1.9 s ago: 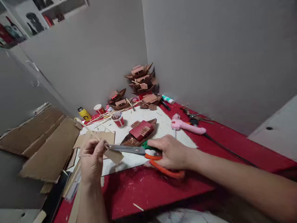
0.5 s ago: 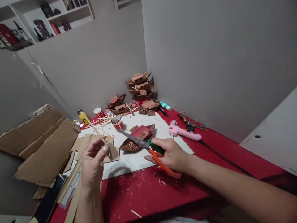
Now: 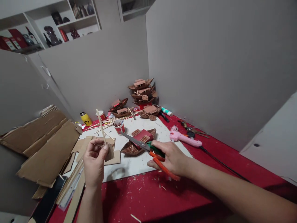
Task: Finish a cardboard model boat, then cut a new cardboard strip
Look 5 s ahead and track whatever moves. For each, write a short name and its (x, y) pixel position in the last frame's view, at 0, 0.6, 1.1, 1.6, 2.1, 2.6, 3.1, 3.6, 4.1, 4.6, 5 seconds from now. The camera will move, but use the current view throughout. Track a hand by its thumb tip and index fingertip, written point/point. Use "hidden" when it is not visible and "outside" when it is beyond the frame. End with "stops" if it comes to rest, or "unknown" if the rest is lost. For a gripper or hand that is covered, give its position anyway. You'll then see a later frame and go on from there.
scissors with orange and green handles: (149, 151) (143, 146) (172, 125) (154, 161) (155, 164) (155, 165) (155, 166) (153, 163) (150, 160) (148, 161) (154, 159)
wooden stick oar with cardboard blade: (103, 134) (113, 134) (123, 145) (137, 156) (141, 164) (142, 165) (143, 164) (146, 184) (137, 169) (132, 171) (127, 177)
left hand: (107, 145)/(102, 142) (106, 146)/(102, 144) (111, 152)/(111, 148) (117, 158)/(111, 141) (123, 162)/(116, 143) (124, 162)/(117, 143) (124, 161)/(117, 142) (129, 171)/(125, 147) (121, 152)/(121, 147) (120, 150)/(124, 151) (118, 153)/(123, 153)
right hand: (148, 162)/(158, 155) (144, 163)/(152, 150) (168, 132)/(165, 136) (156, 175)/(152, 164) (156, 179)/(164, 170) (157, 180)/(165, 170) (156, 177)/(167, 174) unknown

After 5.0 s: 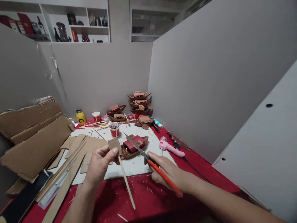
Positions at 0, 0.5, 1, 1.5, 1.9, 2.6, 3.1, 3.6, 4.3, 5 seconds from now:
scissors with orange and green handles: (148, 159) (145, 162) (144, 164) (145, 163) (145, 165) (150, 167) (155, 163) (157, 169) (160, 172) (143, 176)
wooden stick oar with cardboard blade: (123, 172) (125, 175) (127, 176) (127, 176) (127, 177) (115, 178) (108, 180) (110, 187) (109, 191) (106, 155)
left hand: (117, 149)/(121, 151) (125, 152)/(126, 159) (126, 154)/(127, 161) (126, 155)/(127, 162) (127, 155)/(127, 162) (123, 156)/(122, 163) (127, 165)/(123, 171) (131, 173)/(124, 179) (133, 178)/(127, 184) (101, 141)/(101, 139)
right hand: (147, 174)/(152, 168) (144, 177)/(149, 171) (143, 179)/(148, 173) (144, 178)/(147, 172) (145, 179)/(150, 174) (148, 177)/(159, 177) (156, 177)/(164, 169) (160, 188)/(167, 175) (165, 190)/(171, 179) (151, 184)/(157, 180)

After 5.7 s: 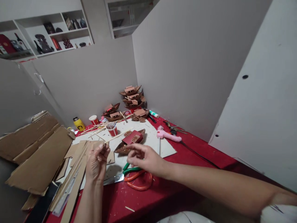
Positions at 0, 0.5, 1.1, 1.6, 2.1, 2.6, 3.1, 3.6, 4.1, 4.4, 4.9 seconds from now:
wooden stick oar with cardboard blade: (113, 139) (135, 133) (133, 145) (133, 145) (131, 147) (133, 141) (136, 149) (134, 150) (133, 150) (132, 150) (138, 155)
left hand: (104, 145)/(102, 144) (111, 143)/(111, 142) (123, 143)/(121, 143) (126, 144)/(123, 143) (128, 138)/(122, 136) (129, 138)/(127, 137) (126, 149)/(126, 144) (128, 150)/(126, 142) (128, 151)/(128, 146) stops
right hand: (127, 161)/(124, 149) (140, 121)/(138, 127) (125, 129)/(129, 132) (126, 136)/(129, 135) (122, 134)/(126, 135) (135, 144)/(135, 145) (139, 152)/(135, 152) (137, 152)/(133, 152) (135, 151)/(133, 152) (134, 151)/(133, 152) (167, 133)/(164, 131)

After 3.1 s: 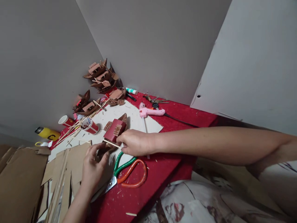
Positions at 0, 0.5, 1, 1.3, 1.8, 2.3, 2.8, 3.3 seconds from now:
wooden stick oar with cardboard blade: (119, 147) (119, 148) (117, 147) (116, 148) (125, 149) (125, 150) (124, 151) (122, 147)
pink hot glue gun: (149, 111) (149, 111) (149, 111) (149, 111) (145, 111) (143, 111) (139, 111) (127, 121)
right hand: (124, 149)/(120, 150) (122, 149)/(118, 150) (120, 149)/(118, 150) (119, 149)/(119, 150) (148, 113)/(145, 112) unknown

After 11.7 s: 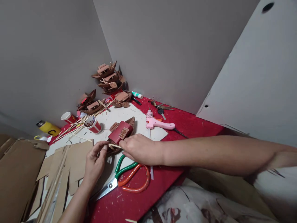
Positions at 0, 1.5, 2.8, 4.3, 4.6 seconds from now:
left hand: (107, 146)/(109, 145) (112, 150)/(114, 147) stops
right hand: (124, 151)/(123, 148) (122, 152)/(120, 153) (121, 154)/(118, 151) (126, 154)/(116, 153) (126, 153)/(116, 153)

